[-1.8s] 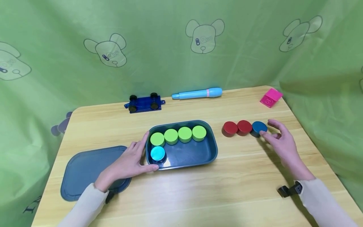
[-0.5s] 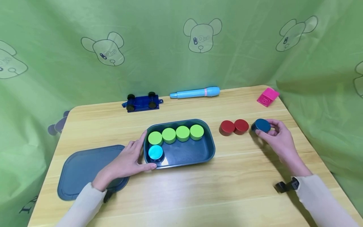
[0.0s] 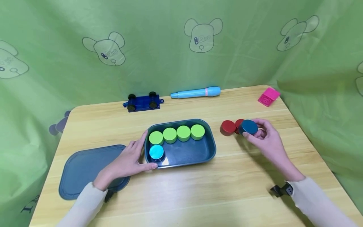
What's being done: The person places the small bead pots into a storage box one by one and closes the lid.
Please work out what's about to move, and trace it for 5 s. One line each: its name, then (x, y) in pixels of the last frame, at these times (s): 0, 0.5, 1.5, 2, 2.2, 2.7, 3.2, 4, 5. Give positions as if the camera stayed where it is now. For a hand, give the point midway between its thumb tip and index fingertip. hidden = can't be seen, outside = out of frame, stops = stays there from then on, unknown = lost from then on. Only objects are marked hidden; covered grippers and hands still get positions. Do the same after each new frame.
blue bead pot: (249, 128) (227, 131) (186, 143) (176, 150) (175, 149) (171, 148) stops
right hand: (255, 128) (234, 131) (193, 142) (184, 148) (184, 148) (183, 148) (184, 145) (213, 132) (251, 123)

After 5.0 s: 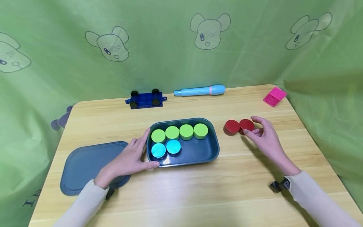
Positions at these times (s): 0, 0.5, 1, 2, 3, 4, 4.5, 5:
red bead pot: (246, 126) (246, 126) (251, 124) (226, 126) (194, 144) (188, 145) stops
right hand: (256, 124) (253, 124) (259, 123) (233, 126) (202, 144) (199, 145) (210, 136) (229, 127)

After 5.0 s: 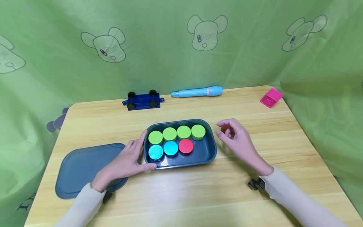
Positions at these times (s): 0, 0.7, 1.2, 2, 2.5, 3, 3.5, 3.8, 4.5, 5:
red bead pot: (226, 128) (229, 129) (229, 129) (226, 131) (209, 138) (202, 146) stops
right hand: (226, 128) (238, 126) (237, 128) (233, 130) (216, 138) (209, 145) (211, 147) (210, 146) (211, 139) (214, 139)

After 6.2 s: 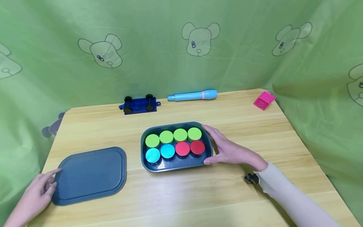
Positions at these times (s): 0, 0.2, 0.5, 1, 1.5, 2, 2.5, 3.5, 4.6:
dark blue box lid: (90, 176) (89, 175) (89, 172) (91, 169) (92, 159) (109, 143) (144, 135) (168, 127) (178, 141)
left hand: (70, 175) (69, 174) (70, 172) (67, 171) (67, 165) (82, 149) (118, 135) (142, 130) (155, 139)
right hand: (211, 142) (211, 142) (211, 142) (211, 142) (211, 142) (206, 133) (199, 124) (213, 120) (213, 130)

